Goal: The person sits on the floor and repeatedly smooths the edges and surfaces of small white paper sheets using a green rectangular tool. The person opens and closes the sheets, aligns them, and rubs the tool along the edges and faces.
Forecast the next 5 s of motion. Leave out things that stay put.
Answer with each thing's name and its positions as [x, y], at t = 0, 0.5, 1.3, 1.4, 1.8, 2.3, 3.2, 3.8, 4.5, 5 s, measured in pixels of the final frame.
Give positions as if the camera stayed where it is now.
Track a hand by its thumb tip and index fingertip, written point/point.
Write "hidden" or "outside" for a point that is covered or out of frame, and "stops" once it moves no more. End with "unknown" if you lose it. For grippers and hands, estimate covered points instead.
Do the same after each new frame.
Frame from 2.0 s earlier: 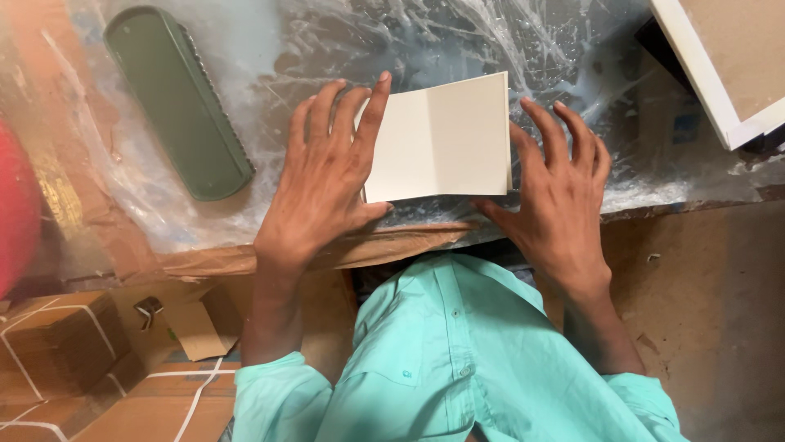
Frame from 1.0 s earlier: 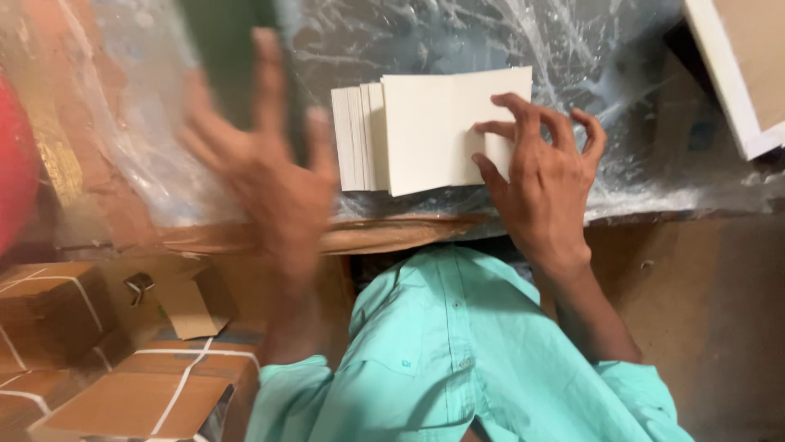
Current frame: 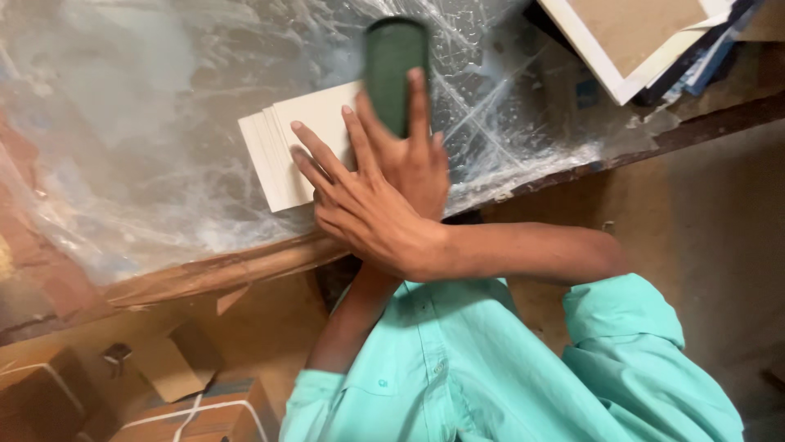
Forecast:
green rectangular brush: [399, 96] [133, 135] [119, 173] [119, 173] [119, 173] [119, 173] [119, 173] [135, 167] [253, 154] [366, 125]
small white creased paper sheet: [346, 140] [359, 139] [351, 138] [343, 137] [310, 145] [308, 143] outside hidden hidden hidden
small white creased paper sheet: hidden hidden hidden hidden hidden hidden [326, 171] [361, 157] [349, 138] [340, 145]
left hand: [434, 134]/[418, 69] [206, 171]/[144, 131] [299, 185]/[316, 168] [295, 186]/[313, 166] [218, 226]/[233, 194] [176, 237]/[182, 219] [95, 285]/[98, 264] [190, 161]/[93, 126] [300, 171]/[270, 115] [415, 156]/[395, 91]
right hand: [327, 202]/[319, 175] [406, 179]/[454, 99] [389, 179]/[425, 107] [386, 182]/[416, 112] [335, 162]/[298, 140] [369, 156]/[388, 84] [269, 124]/[258, 92] [386, 172]/[381, 111] [387, 166]/[393, 94] [305, 191]/[257, 150]

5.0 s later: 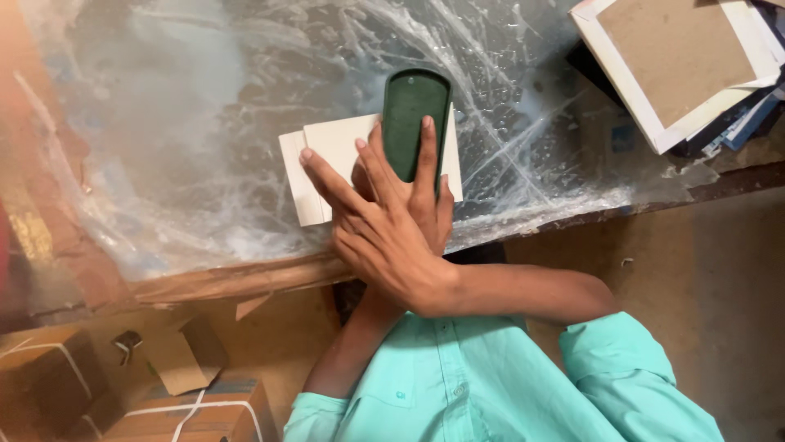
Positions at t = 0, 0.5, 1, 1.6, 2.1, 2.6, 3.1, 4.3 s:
green rectangular brush: [413, 147] [281, 107] [161, 137] [161, 137] [161, 137] [161, 137] [161, 137] [412, 148]
small white creased paper sheet: [383, 163] [395, 161] [390, 159] [377, 151] [359, 158] [377, 163] hidden hidden
small white creased paper sheet: hidden hidden hidden hidden hidden hidden [377, 169] [402, 176]
left hand: [453, 182]/[447, 119] [317, 158]/[301, 103] [328, 178]/[326, 163] [345, 182]/[343, 157] [249, 213]/[262, 185] [204, 232]/[208, 213] [219, 197]/[144, 173] [442, 191]/[431, 128]
right hand: [345, 204]/[307, 160] [415, 239]/[474, 152] [425, 212]/[461, 147] [416, 186]/[412, 151] [365, 188]/[343, 167] [386, 185]/[421, 172] [389, 184]/[386, 130] [427, 180]/[410, 124]

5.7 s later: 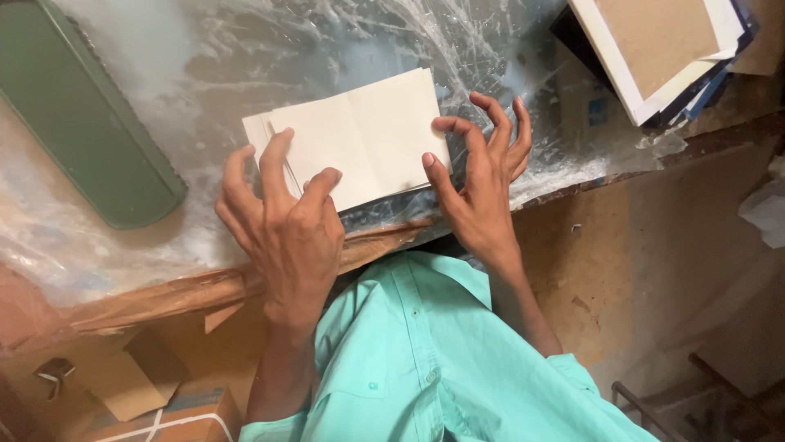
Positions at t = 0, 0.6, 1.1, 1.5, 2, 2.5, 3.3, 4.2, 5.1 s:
green rectangular brush: [83, 110] [83, 110] [83, 110] [83, 110] [83, 110] [83, 110] [223, 70] [501, 92] [52, 158]
small white creased paper sheet: [358, 141] [341, 159] [335, 172] hidden hidden hidden hidden hidden hidden
small white creased paper sheet: hidden hidden [402, 110] [362, 144] [360, 141] [358, 140] [356, 140] [339, 138] [353, 143]
left hand: [328, 193]/[336, 182] [293, 213]/[311, 188] [188, 267]/[202, 237] [273, 214]/[234, 178] [327, 224]/[275, 174] [320, 222]/[278, 173] [302, 125]/[241, 45] [479, 145]/[491, 76] [304, 212]/[319, 193]
right hand: [422, 160]/[439, 134] [382, 178]/[357, 172] [341, 184]/[367, 153] [374, 162]/[408, 68] [423, 192]/[438, 138] [428, 194]/[437, 143] [401, 169]/[409, 129] [300, 277]/[279, 192] [404, 176]/[433, 141]

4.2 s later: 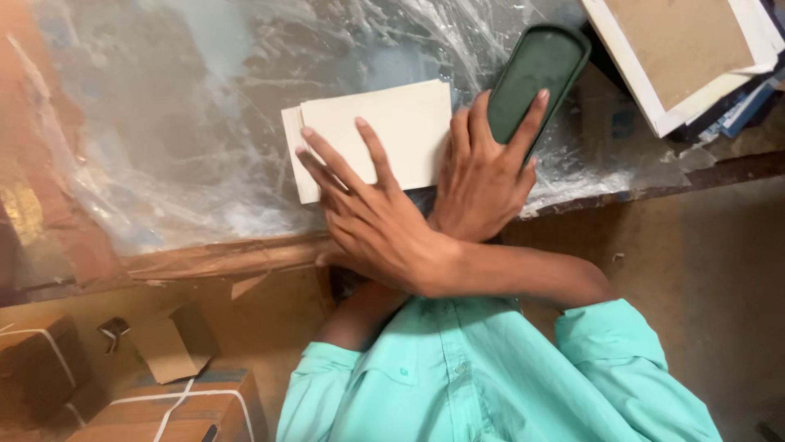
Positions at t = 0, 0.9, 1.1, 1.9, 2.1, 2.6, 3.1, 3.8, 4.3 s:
green rectangular brush: [525, 101] [147, 127] stops
small white creased paper sheet: [375, 138] [388, 144] [386, 147] [346, 105] hidden hidden hidden hidden hidden
left hand: [506, 154]/[519, 87] [336, 199]/[351, 184] [341, 207]/[355, 189] [168, 291]/[172, 259] [192, 285]/[186, 260] [279, 274]/[223, 251] [288, 228]/[263, 196] [386, 288]/[398, 269] [429, 303]/[442, 297]
right hand: [325, 257]/[316, 177] [429, 175]/[462, 147] [431, 177]/[445, 155] [342, 138]/[364, 107] [343, 153]/[335, 91] [503, 253]/[573, 237] [467, 229]/[518, 196] [472, 268]/[544, 221] [493, 253]/[567, 197]

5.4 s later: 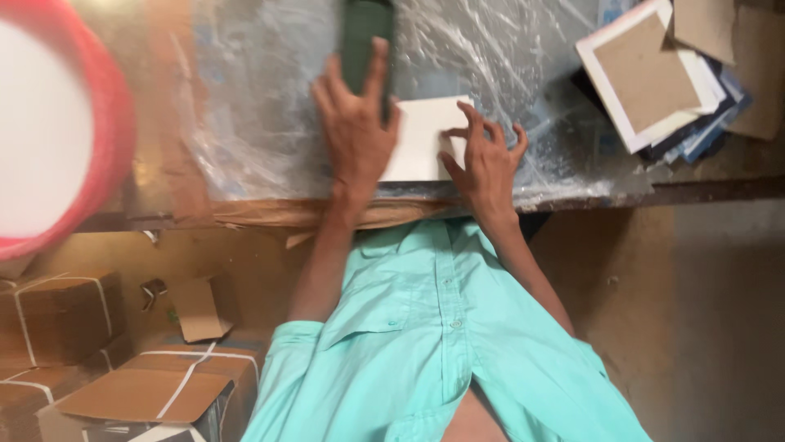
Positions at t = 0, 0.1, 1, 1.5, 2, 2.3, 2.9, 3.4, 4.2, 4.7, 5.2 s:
green rectangular brush: [365, 59] [411, 79] [501, 91] [271, 82] [271, 82] [271, 82] [271, 82] [271, 82] [271, 82] [271, 82] [280, 80]
small white creased paper sheet: [417, 140] [421, 132] [428, 127] [426, 121] [424, 121] [399, 118] hidden hidden hidden hidden hidden
left hand: [391, 101]/[376, 47] [427, 128]/[423, 72] [502, 127]/[513, 86] [355, 127]/[366, 117] [353, 149]/[372, 125] [290, 174]/[292, 139] [378, 164]/[362, 134] [391, 170]/[375, 141] [398, 160]/[371, 137] [387, 159]/[376, 139] [318, 101]/[265, 56]
right hand: [445, 152]/[465, 101] [447, 148]/[467, 99] [368, 190]/[401, 126] [446, 162]/[487, 127] [438, 142]/[427, 116] [413, 131]/[423, 109] [443, 156]/[488, 101] [463, 172]/[483, 128] [449, 165]/[477, 125] [458, 156]/[487, 124] [464, 145]/[477, 100]

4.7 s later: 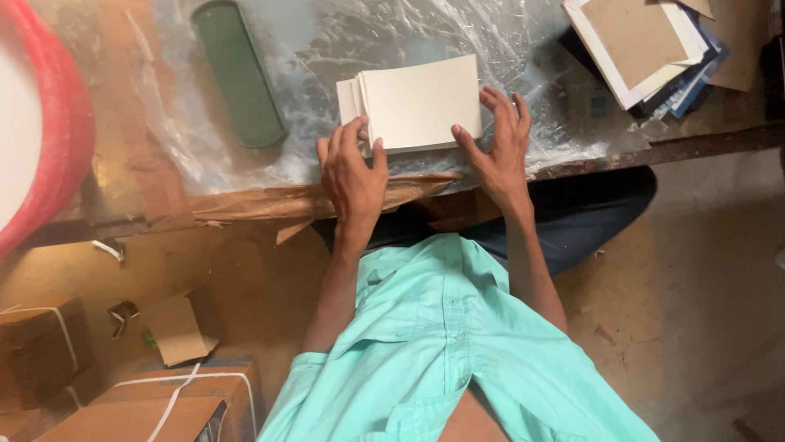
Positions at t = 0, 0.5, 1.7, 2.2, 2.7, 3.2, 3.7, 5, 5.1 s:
green rectangular brush: [239, 74] [250, 67] [498, 67] [258, 79] [258, 79] [258, 79] [245, 54] [398, 63] [430, 65]
small white creased paper sheet: [422, 104] [425, 107] [447, 96] [439, 100] [403, 105] [358, 47] hidden hidden hidden
left hand: [379, 143]/[366, 122] [296, 86]/[233, 38] [508, 103]/[521, 41] [372, 123]/[379, 102] [295, 165]/[299, 120] [245, 195]/[244, 151] [291, 71]/[233, 15] [416, 102]/[417, 45] [456, 103]/[461, 42]
right hand: [453, 133]/[480, 98] [457, 123]/[468, 73] [388, 163]/[414, 87] [462, 146]/[500, 102] [410, 114]/[402, 87] [378, 59]/[389, 65] [433, 113]/[429, 59] [371, 158]/[379, 78] [375, 113]/[377, 57]

